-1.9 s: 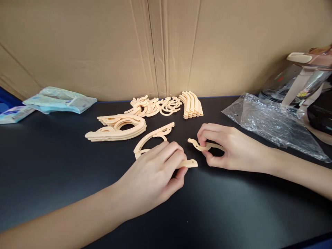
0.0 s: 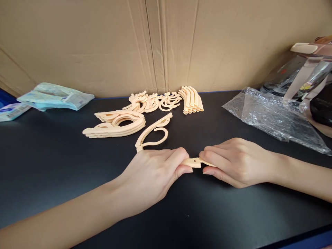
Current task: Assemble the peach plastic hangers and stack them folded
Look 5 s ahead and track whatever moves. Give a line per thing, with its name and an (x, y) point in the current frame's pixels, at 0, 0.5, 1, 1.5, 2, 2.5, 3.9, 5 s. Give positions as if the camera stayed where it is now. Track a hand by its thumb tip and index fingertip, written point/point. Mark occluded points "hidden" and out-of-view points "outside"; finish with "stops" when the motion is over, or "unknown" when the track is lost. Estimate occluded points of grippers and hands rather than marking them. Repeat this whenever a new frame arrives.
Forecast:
peach folding hanger: (155, 145) (159, 146) (166, 141) (175, 143) (179, 147) (186, 144) (185, 157) (122, 122)
peach notched hanger end piece: (210, 164) (211, 168) (195, 149) (197, 168) (196, 150) (195, 136) hidden hidden
left hand: (189, 163)/(180, 170) (189, 169)/(184, 172) (184, 166)/(193, 169) (188, 162)/(190, 161) (157, 134)/(169, 128) (169, 143)/(174, 127) (194, 177)/(194, 142) (133, 132)/(134, 106)
right hand: (205, 169)/(208, 167) (202, 178)/(209, 164) (202, 176)/(202, 148) (200, 192)/(197, 172) (214, 143)/(200, 150) (205, 134)/(200, 133) (199, 173)/(188, 145) (198, 165)/(192, 142)

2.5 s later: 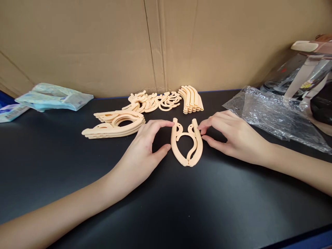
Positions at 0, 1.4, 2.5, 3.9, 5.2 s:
peach folding hanger: (187, 144) (185, 157) (123, 123) (118, 118) (119, 119)
left hand: (169, 143)/(174, 127) (194, 177)/(195, 142) (133, 133)/(134, 106) (124, 129)/(126, 104) (112, 133)/(112, 103)
right hand: (205, 134)/(201, 132) (200, 173)/(189, 145) (199, 165)/(192, 142) stops

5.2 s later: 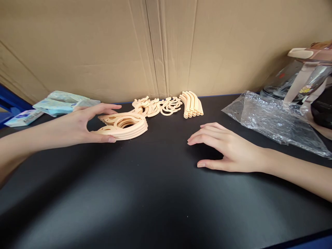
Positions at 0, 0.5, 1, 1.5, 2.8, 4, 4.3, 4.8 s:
peach notched hanger end piece: hidden hidden hidden hidden hidden (135, 102) (164, 110) (172, 149)
peach notched hanger end piece: hidden hidden hidden hidden hidden (139, 106) (167, 114) (176, 151)
right hand: (197, 166)/(191, 147) (197, 166)/(190, 147) (197, 166)/(190, 148) (197, 166)/(191, 148) (193, 156)/(188, 147) (147, 92)/(150, 94) (173, 99)/(178, 102) (180, 137)/(183, 136)

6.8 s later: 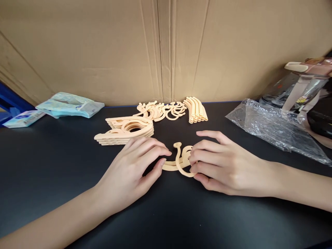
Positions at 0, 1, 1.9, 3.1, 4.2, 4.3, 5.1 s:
peach curved hanger arm: hidden hidden (202, 110) (180, 132) (187, 135) stops
peach curved hanger arm: hidden hidden (198, 108) (179, 126) (187, 131) stops
left hand: (163, 158)/(170, 156) (162, 159)/(170, 156) (162, 160)/(171, 157) (163, 161)/(172, 160) (164, 162)/(172, 160) (163, 162)/(172, 161) (168, 166)/(170, 165)
right hand: (194, 171)/(199, 175) (210, 107)/(205, 110) (197, 106)/(202, 107) (193, 133)/(191, 133) (201, 137)/(202, 133) (201, 138)/(201, 133) (193, 178)/(196, 176)

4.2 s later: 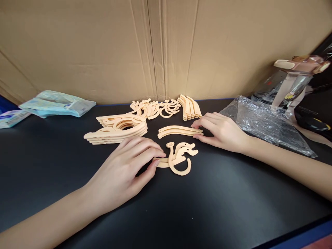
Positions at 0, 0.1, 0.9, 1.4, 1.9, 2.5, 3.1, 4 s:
peach notched hanger end piece: (174, 156) (174, 156) (174, 156) (179, 162) stops
peach notched hanger end piece: (179, 160) (179, 160) (179, 160) (183, 172) (184, 175) stops
peach hanger hook: (173, 167) (173, 167) (172, 166) (188, 157) (184, 158) (192, 141) (198, 126) (201, 122)
peach curved hanger arm: (179, 132) (179, 134) (179, 134) (179, 134) (179, 134) (179, 134) (178, 136) (178, 142)
left hand: (157, 159)/(165, 158) (156, 160)/(164, 159) (161, 164)/(164, 162) (161, 169)/(169, 170) (161, 164)/(168, 157) (176, 163)/(172, 164) (160, 147)/(159, 144) (153, 138)/(158, 128)
right hand: (194, 134)/(195, 130) (194, 135)/(194, 131) (185, 174)/(189, 172) (198, 154)/(197, 160) (198, 147)/(193, 152) (189, 158)/(181, 149) (195, 129)/(194, 131) (198, 127)/(195, 128)

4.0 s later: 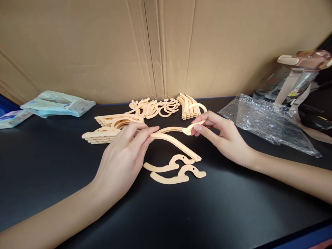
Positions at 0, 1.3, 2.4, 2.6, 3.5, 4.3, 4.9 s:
peach hanger hook: (199, 121) (193, 135) (191, 137) (189, 139) (191, 135) (169, 123) (174, 127)
peach curved hanger arm: (175, 142) (161, 154) (160, 155) (161, 156) (148, 154) (138, 159) (136, 151)
peach curved hanger arm: (174, 129) (174, 129) (174, 129) (174, 129) (174, 129) (192, 133) (185, 147)
left hand: (150, 138)/(156, 128) (162, 157)/(163, 158) (171, 162)/(180, 161) (173, 163)/(180, 163) (166, 160)/(176, 149) (154, 151)/(160, 141) (158, 147)/(161, 146)
right hand: (195, 126)/(193, 127) (187, 145)/(192, 147) (188, 145)/(190, 148) (188, 148)/(189, 151) (185, 145)/(184, 144) (191, 135)/(191, 136) (187, 150)/(180, 144)

